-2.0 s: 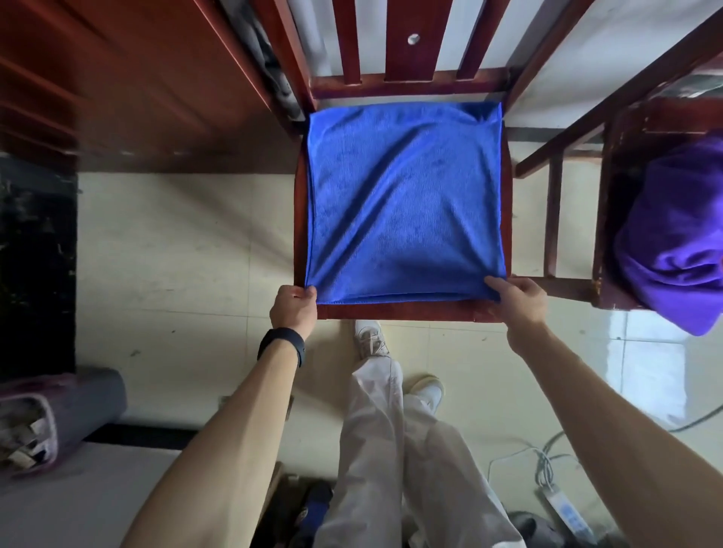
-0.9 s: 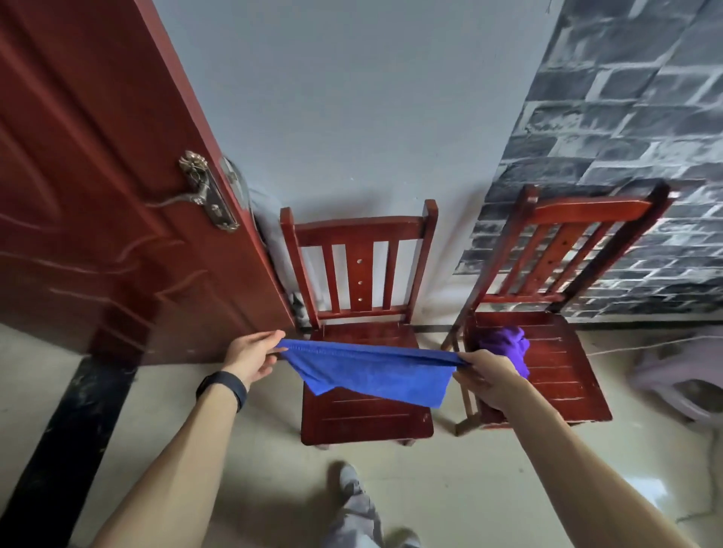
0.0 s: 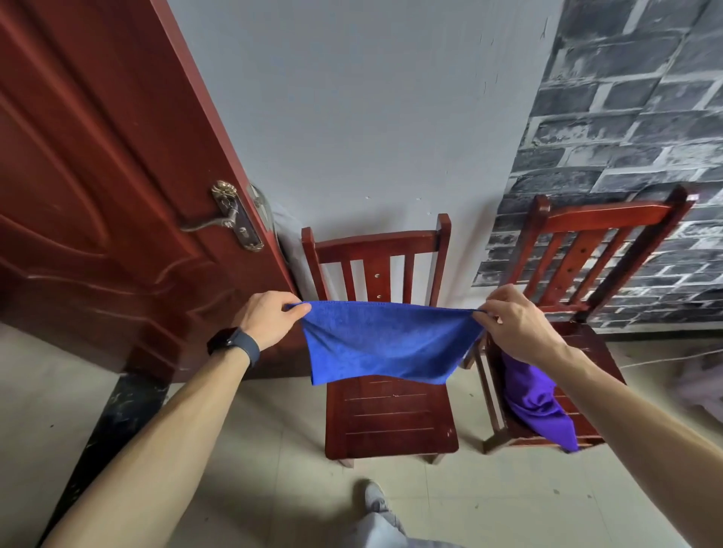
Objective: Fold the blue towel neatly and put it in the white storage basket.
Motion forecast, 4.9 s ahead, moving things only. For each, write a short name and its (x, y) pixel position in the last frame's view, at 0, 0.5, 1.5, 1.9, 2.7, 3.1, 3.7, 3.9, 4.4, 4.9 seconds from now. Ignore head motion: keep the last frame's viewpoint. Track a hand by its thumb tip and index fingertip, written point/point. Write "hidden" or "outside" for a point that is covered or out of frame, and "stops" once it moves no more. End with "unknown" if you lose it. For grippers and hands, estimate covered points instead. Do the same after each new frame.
blue towel: (386, 341) (382, 340) (374, 359) (374, 323) (384, 409) (385, 405) (386, 406) (386, 402) (386, 405) (393, 381)
left hand: (304, 304)/(302, 311) (292, 303)/(280, 308) (296, 349)/(294, 347) (308, 330)/(305, 329) (333, 418)/(329, 419) (334, 386)/(333, 388) (333, 379)/(330, 386) (341, 382)/(330, 375) (364, 408)/(355, 386) (383, 363)/(397, 345)
right hand: (479, 316)/(479, 320) (499, 332)/(484, 312) (477, 340)/(465, 332) (472, 330)/(462, 319) (456, 425)/(453, 427) (439, 377)/(441, 382) (437, 377)/(441, 382) (433, 379)/(442, 377) (405, 409)/(414, 388) (398, 421)/(414, 408)

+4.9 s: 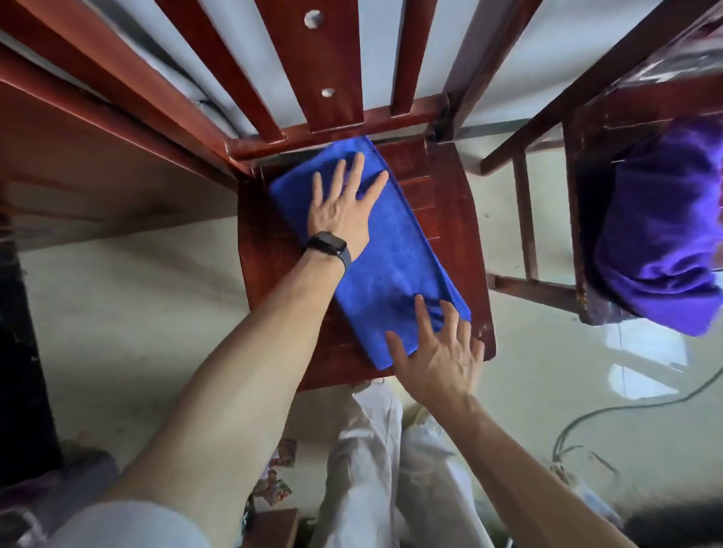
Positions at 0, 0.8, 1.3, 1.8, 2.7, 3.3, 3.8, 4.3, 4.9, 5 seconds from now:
blue towel: (378, 254) (375, 264) (387, 383) (381, 347) (380, 309) (380, 305) (380, 305) (379, 308) (387, 327) (410, 325)
left hand: (353, 214)/(382, 171) (366, 354)/(360, 360) (341, 479)/(337, 475) (331, 363)/(322, 380) (324, 257)/(318, 285) (373, 325)/(365, 284) (335, 314)/(297, 286) (341, 312)/(337, 310) (328, 317)/(337, 289) (338, 310)/(347, 271)
right hand: (393, 333)/(421, 299) (465, 327)/(465, 332) (466, 469)/(451, 468) (452, 360)/(450, 365) (429, 247)/(437, 270) (393, 319)/(398, 286) (417, 311)/(440, 278) (416, 301)/(426, 293) (446, 327)/(440, 293) (485, 325)/(480, 280)

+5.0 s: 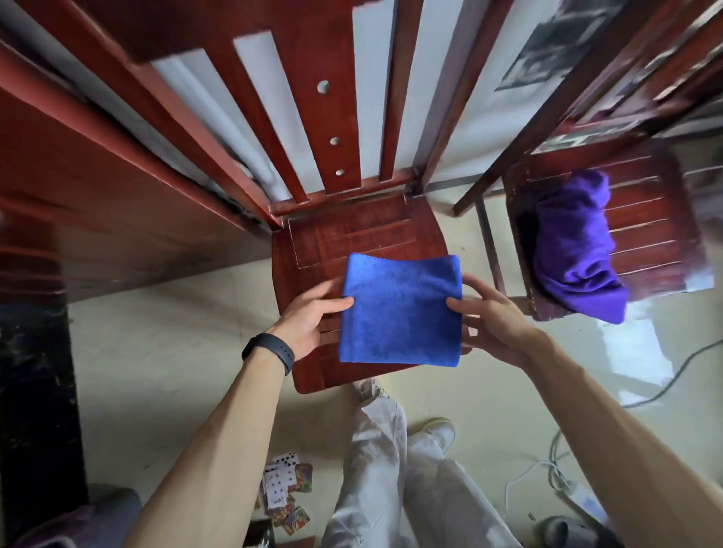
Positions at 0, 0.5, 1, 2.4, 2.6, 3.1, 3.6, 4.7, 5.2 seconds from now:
blue towel: (401, 311) hidden hidden hidden hidden outside outside outside outside

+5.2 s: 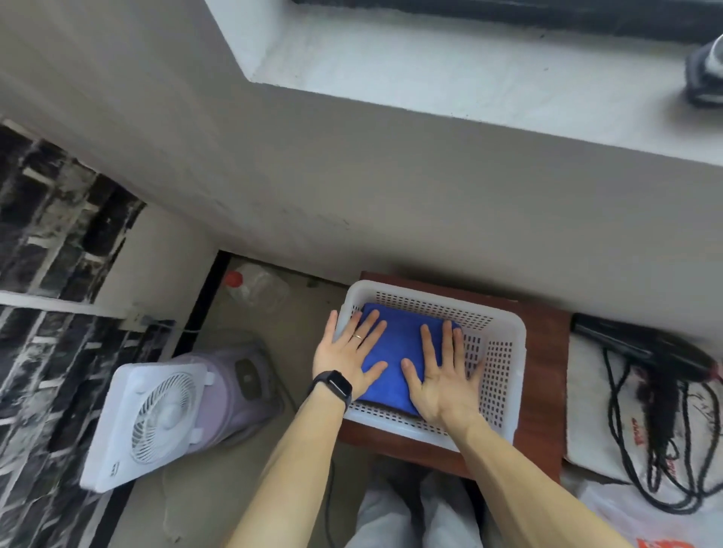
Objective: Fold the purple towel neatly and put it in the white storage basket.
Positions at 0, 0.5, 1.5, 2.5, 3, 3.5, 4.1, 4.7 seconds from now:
left hand: (386, 358)/(380, 317) (243, 432)/(233, 391) unknown
right hand: (407, 359)/(428, 325) (338, 402)/(325, 379) unknown

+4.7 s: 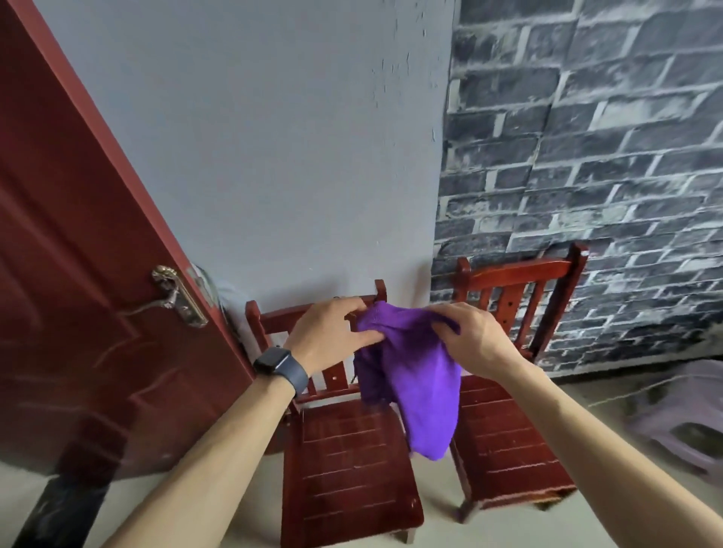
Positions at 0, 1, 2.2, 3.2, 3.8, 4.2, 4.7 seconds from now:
purple towel: (413, 371) (387, 369) (385, 318) (363, 311) (361, 336) (364, 420) (354, 509)
left hand: (384, 331)/(367, 321) (385, 277)/(390, 278) (292, 261)/(298, 262) (252, 239)/(253, 243) (260, 291)/(257, 287) (275, 426)/(269, 420) (265, 470)/(258, 471)
right hand: (436, 326)/(423, 311) (466, 369)/(463, 391) (455, 270)/(442, 271) (462, 233)/(463, 227) (458, 268)/(453, 249) (455, 396)/(452, 394) (426, 437)/(426, 437)

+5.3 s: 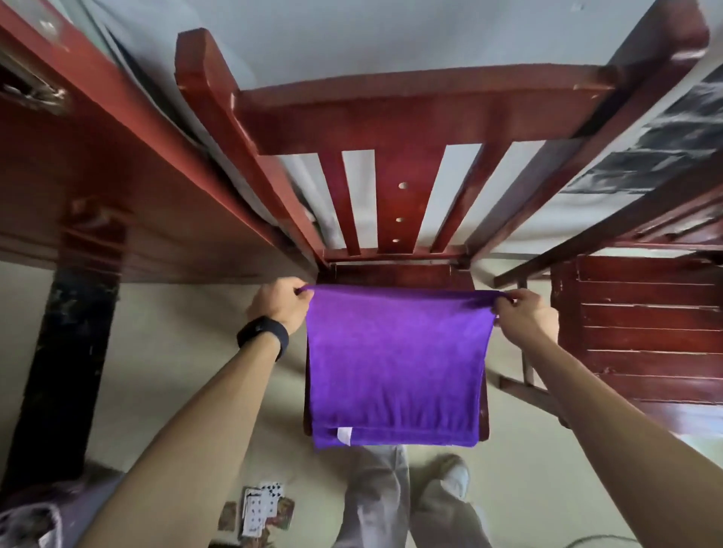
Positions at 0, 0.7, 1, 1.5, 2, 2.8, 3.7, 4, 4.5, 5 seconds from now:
purple towel: (398, 364) (398, 345) (398, 349) (398, 355) (397, 352) (424, 470) (423, 369) (417, 349) (401, 425) (400, 397)
left hand: (311, 293)/(309, 298) (324, 403)/(312, 408) (325, 393)/(320, 394) (318, 419)/(313, 426) (314, 433)/(316, 436) (265, 418)/(270, 405) (261, 319)/(246, 318) (271, 359)/(262, 360) (305, 488)/(301, 480) (328, 364)/(322, 367)
right hand: (498, 299)/(494, 300) (458, 423)/(474, 422) (466, 411)/(471, 411) (468, 442)/(472, 441) (469, 442)/(472, 444) (615, 481)/(591, 451) (606, 365)/(612, 343) (586, 381)/(576, 367) (506, 510)/(502, 503) (487, 383)/(487, 386)

